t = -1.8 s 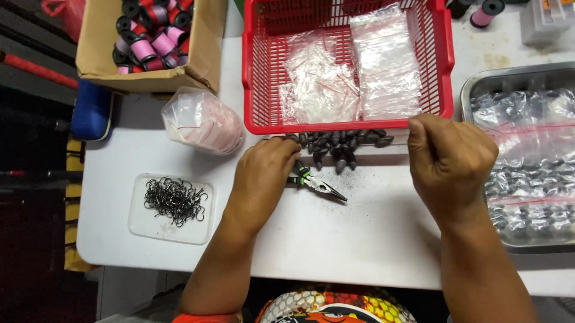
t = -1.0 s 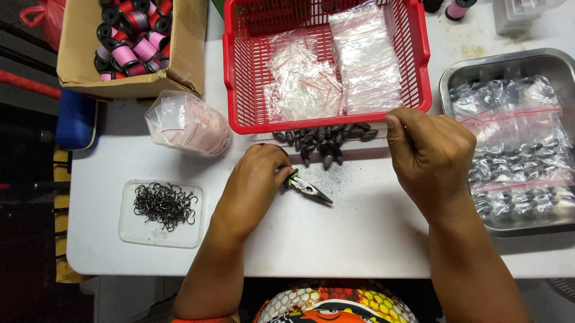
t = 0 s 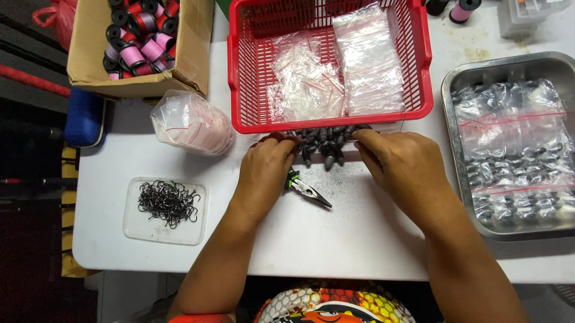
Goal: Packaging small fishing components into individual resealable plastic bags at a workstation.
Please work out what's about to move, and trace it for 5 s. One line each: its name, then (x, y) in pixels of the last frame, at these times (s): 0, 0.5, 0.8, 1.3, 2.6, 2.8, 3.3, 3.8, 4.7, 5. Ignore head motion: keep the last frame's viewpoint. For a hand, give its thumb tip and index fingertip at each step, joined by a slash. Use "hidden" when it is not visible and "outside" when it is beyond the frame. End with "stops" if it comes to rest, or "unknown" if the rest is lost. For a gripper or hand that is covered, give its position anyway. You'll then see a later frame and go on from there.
small dark gray fishing sinker: hidden hidden hidden (321, 153) (311, 149) (309, 148) (318, 153) (326, 158) (312, 149) (317, 151)
left hand: (292, 157)/(295, 148) (296, 157)/(293, 147) (302, 153)/(295, 144) (323, 153)/(325, 145) (316, 151)/(308, 147) (317, 153)/(305, 152) (323, 153)/(320, 145) (325, 158)/(329, 151) (320, 155)/(316, 146) (321, 158)/(319, 143)
right hand: (364, 143)/(358, 139) (367, 137)/(361, 130) (370, 131)/(361, 125) (355, 143)/(349, 138) (333, 153)/(323, 150) (331, 153)/(323, 149) (332, 155)/(325, 150) (325, 158)/(326, 148) (358, 137)/(378, 110) (350, 139)/(349, 137)

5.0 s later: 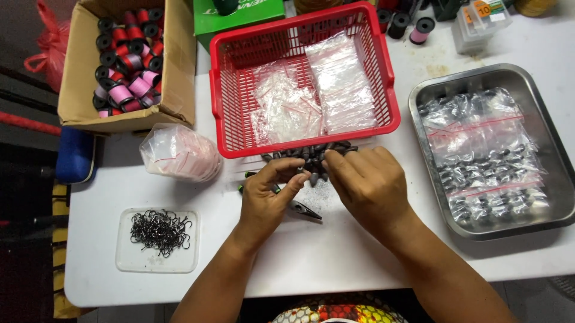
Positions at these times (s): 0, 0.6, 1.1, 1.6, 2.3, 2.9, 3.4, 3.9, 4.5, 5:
right hand: (329, 157)/(327, 155) (317, 167)/(308, 164) (318, 170)/(308, 164) (319, 169)/(314, 163) stops

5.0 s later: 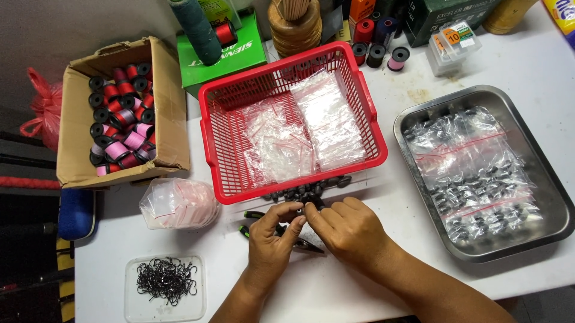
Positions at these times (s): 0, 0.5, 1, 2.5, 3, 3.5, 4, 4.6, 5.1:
right hand: (311, 211)/(307, 205) (312, 213)/(308, 205) (310, 213)/(308, 205) (354, 172)/(367, 150) (348, 192)/(342, 189) (319, 217)/(308, 213) (318, 219)/(307, 215) (318, 222)/(306, 218) (321, 220)/(314, 212)

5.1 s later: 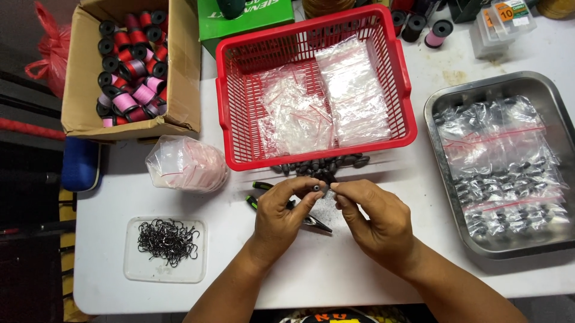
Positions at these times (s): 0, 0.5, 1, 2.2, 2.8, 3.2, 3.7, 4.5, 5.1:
small dark gray fishing sinker: (316, 188) (323, 181) (326, 169) stops
left hand: (320, 193)/(318, 182) (328, 183)/(326, 173) (337, 172)/(332, 165) (333, 176)/(326, 168) stops
right hand: (339, 197)/(333, 188) (333, 173)/(325, 168) (343, 160)/(332, 155) (345, 166)/(339, 165) (339, 168)/(333, 167) (340, 168)/(334, 167) (341, 167)/(333, 167) (340, 166)/(334, 165) (334, 167)/(328, 163)

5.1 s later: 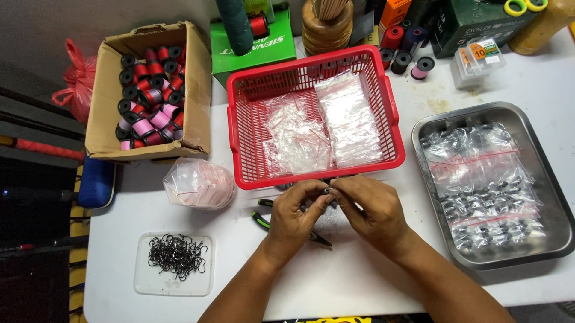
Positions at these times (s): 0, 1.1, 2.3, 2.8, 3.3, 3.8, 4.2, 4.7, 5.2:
right hand: (333, 188)/(328, 184) (341, 188)/(335, 186) (343, 187)/(336, 185) (335, 190)/(330, 186) (343, 186)/(338, 184) stops

